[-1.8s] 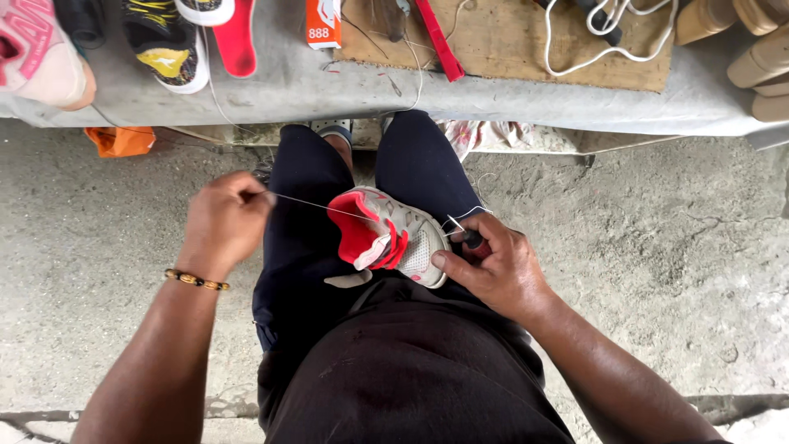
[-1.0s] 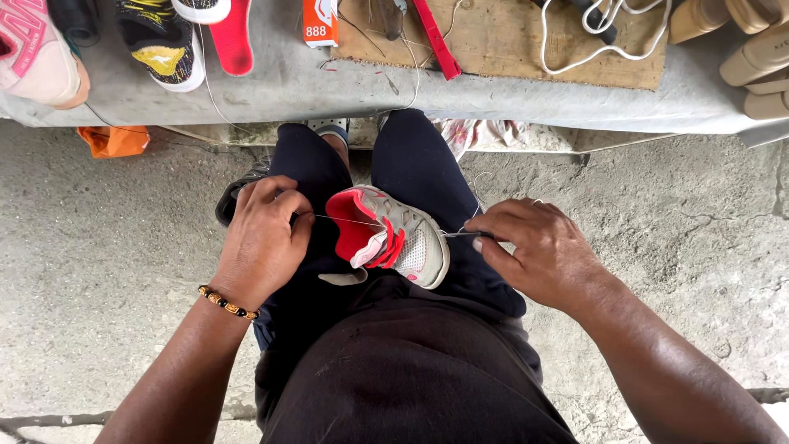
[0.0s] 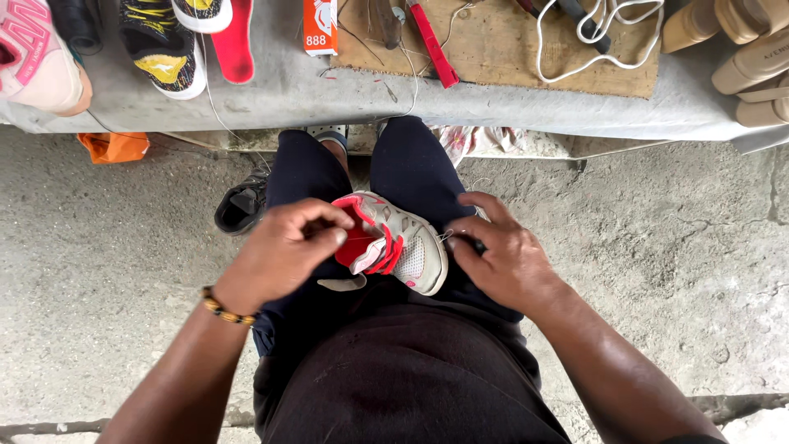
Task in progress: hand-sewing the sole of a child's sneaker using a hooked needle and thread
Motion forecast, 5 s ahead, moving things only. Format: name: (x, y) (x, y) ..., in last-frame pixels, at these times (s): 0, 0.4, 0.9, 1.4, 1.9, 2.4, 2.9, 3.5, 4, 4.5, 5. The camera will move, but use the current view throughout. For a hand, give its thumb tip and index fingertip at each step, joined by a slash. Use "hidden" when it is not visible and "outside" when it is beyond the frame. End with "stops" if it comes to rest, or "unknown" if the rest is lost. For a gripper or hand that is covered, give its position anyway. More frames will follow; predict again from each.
hooked needle with dark red handle: (470, 244) (466, 248) (460, 253) (504, 246) (486, 277) (504, 257) (478, 272) hidden hidden (477, 257) (465, 262)
white sewing thread: (361, 238) (448, 237) (352, 226) (346, 230) (303, 217) stops
left hand: (340, 236)/(351, 224) (382, 241)/(375, 234) (346, 225)/(319, 232) (313, 218)/(294, 194) (415, 280)/(430, 251) (432, 288)/(434, 257) (441, 272)/(433, 267) (417, 281)/(410, 281) (418, 275)/(407, 269) (426, 273)/(427, 253) (432, 268)/(426, 268)
right hand: (454, 246)/(450, 233) (466, 242)/(458, 223) (424, 261)/(456, 255) (461, 245)/(465, 236) (441, 281)/(450, 247) (498, 266)/(480, 247) (470, 274)/(445, 247) (469, 265)/(451, 259) (456, 274)/(460, 270) (472, 267)/(449, 257) (453, 266)/(446, 265)

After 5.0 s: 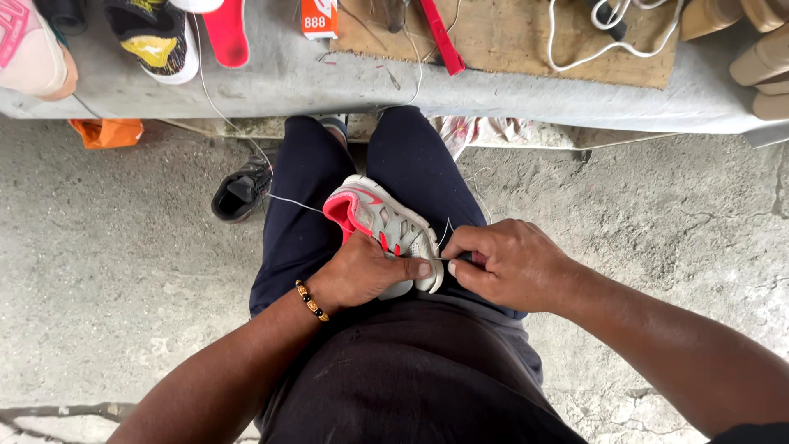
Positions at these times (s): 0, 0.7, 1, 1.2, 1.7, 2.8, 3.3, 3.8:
hooked needle with dark red handle: (469, 258) (487, 228) (491, 228) (493, 228) (487, 232) (489, 239) (477, 232) (525, 235)
white sewing thread: (296, 203) (267, 200) (320, 214) (340, 213) (265, 204) (293, 209) (293, 206) (480, 209)
left hand: (435, 264)/(429, 264) (357, 207)/(360, 203) (293, 210)/(294, 182) (321, 213)/(316, 205) (363, 212)/(370, 209) (412, 242)/(420, 232) (397, 235)/(403, 224) (400, 231)/(401, 229)
right hand: (456, 261)/(449, 260) (468, 245)/(465, 231) (473, 242)/(469, 232) (475, 241)/(472, 232) (469, 245)/(466, 237) (451, 247)/(494, 239) (477, 235)/(471, 248) (536, 227)/(511, 236)

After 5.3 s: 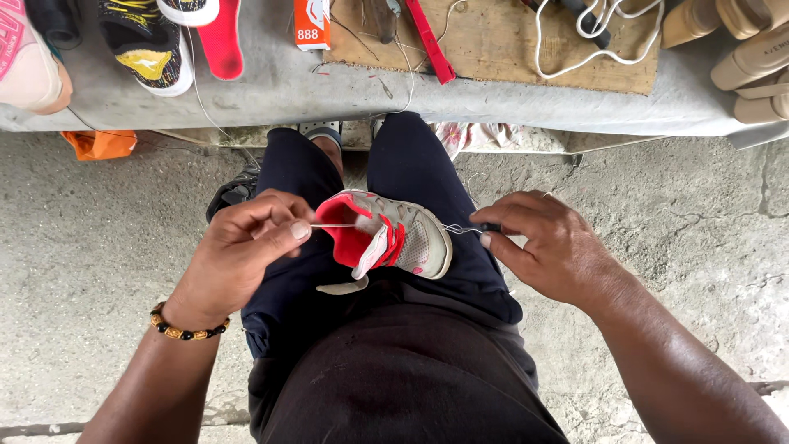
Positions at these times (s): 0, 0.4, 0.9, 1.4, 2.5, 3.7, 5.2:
hooked needle with dark red handle: (489, 227) (632, 211) (517, 243) (471, 242) (549, 221) (474, 259) (472, 251)
white sewing thread: (338, 226) (485, 210) (468, 223) (453, 233) (459, 199) (291, 205) (291, 205)
left hand: (305, 229)/(291, 248) (343, 232)/(352, 218) (377, 241)/(365, 235) (379, 248)/(366, 238) (324, 223)/(339, 214) (433, 252)/(423, 254) (427, 264)/(423, 259)
right hand: (481, 234)/(472, 219) (659, 199)/(619, 173) (501, 229)/(455, 220) (430, 254)/(459, 237) (515, 216)/(525, 204) (464, 257)/(440, 237) (462, 261)/(439, 251)

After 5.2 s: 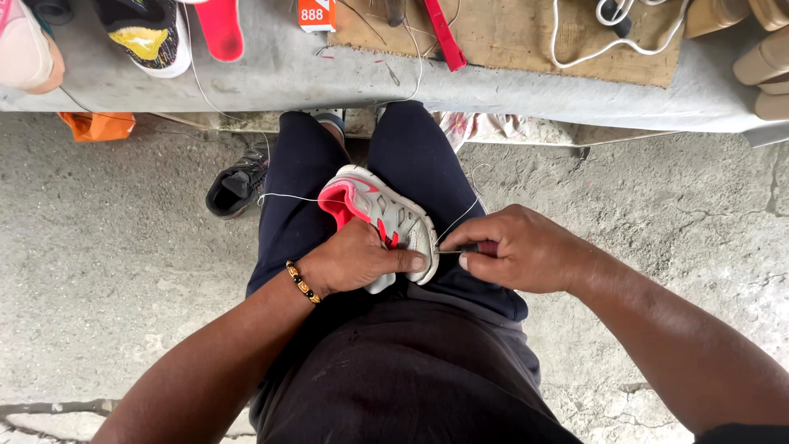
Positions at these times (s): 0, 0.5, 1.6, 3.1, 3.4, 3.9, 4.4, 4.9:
grey and red child's sneaker: (385, 222) (382, 218) (395, 225) (399, 231) (398, 229) (396, 228) (394, 225) (389, 225)
hooked needle with dark red handle: (478, 249) (458, 255) (492, 218) (466, 235) (497, 230) (488, 257) (493, 239) (507, 238)
white sewing thread: (292, 197) (292, 197) (327, 236) (297, 207) (294, 205) (287, 210) (289, 210) (470, 224)
left hand: (431, 262)/(427, 256) (432, 247)/(423, 250) (326, 205)/(321, 212) (411, 242)/(418, 235) (415, 239)/(420, 232) (398, 235)/(406, 235) (402, 231)/(410, 224) (390, 234)/(394, 229)
right hand: (467, 259)/(444, 249) (445, 262)/(438, 254) (474, 230)/(464, 221) (461, 242)/(470, 242) (464, 242)/(504, 230) (476, 273)/(482, 280) (482, 245)/(471, 231) (509, 232)/(488, 226)

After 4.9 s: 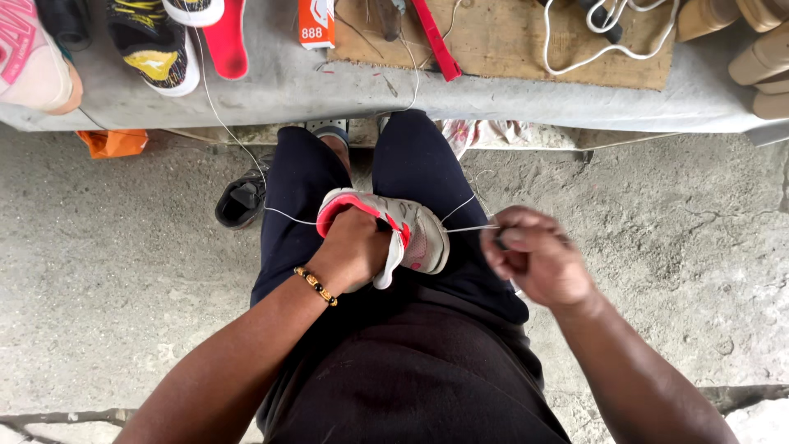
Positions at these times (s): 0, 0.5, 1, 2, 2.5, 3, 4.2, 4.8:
hooked needle with dark red handle: (504, 241) (483, 236) (482, 234) (505, 237) (644, 219) (556, 236) hidden (560, 210)
white sewing thread: (469, 228) (456, 223) (329, 222) (468, 229) (494, 195) (467, 201) (365, 226) (473, 210)
left hand: (391, 240)/(395, 234) (393, 234)/(392, 233) (288, 212)/(277, 222) (385, 243)/(388, 222) (379, 241)/(385, 212) (385, 245)/(386, 215) (347, 223)/(319, 244) (404, 214)/(391, 250)
right hand: (505, 235)/(485, 229) (442, 250)/(472, 229) (467, 244)/(470, 226) (500, 245)/(484, 240) (680, 202)/(656, 148) (590, 206)/(569, 190) (441, 238)/(473, 237) (534, 210)/(538, 192)

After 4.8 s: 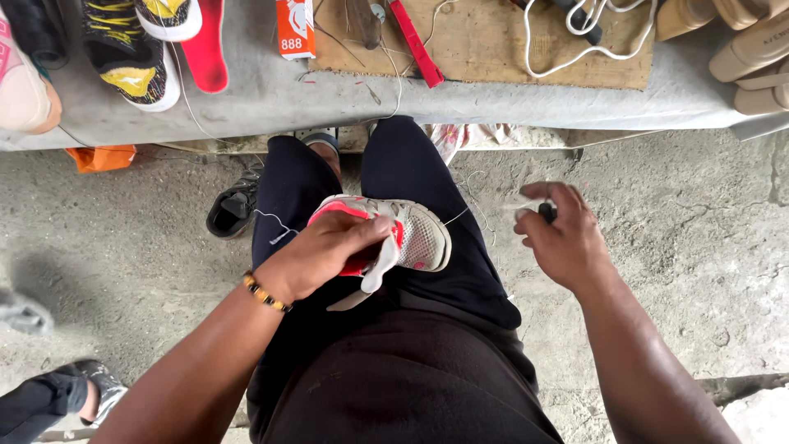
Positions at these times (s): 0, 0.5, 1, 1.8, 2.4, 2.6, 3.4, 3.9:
hooked needle with dark red handle: (547, 211) (479, 257) (474, 257) (470, 254) (467, 251) (460, 251) (462, 222) (473, 225)
white sewing thread: (461, 213) (282, 226) (282, 226) (282, 226) (282, 226) (282, 226) (282, 226) (274, 222)
left hand: (389, 221)/(379, 257) (425, 256)/(421, 247) (432, 250)/(427, 243) (413, 261)/(399, 266) (419, 259)/(409, 255) (415, 258)/(411, 252) (419, 223)/(410, 234) (377, 215)/(380, 246)
right hand: (521, 212)/(526, 193) (473, 268)/(452, 242) (467, 259)/(443, 237) (451, 253)/(445, 251) (456, 254)/(441, 246) (450, 259)/(439, 251) (454, 235)/(446, 227) (456, 237)/(444, 224)

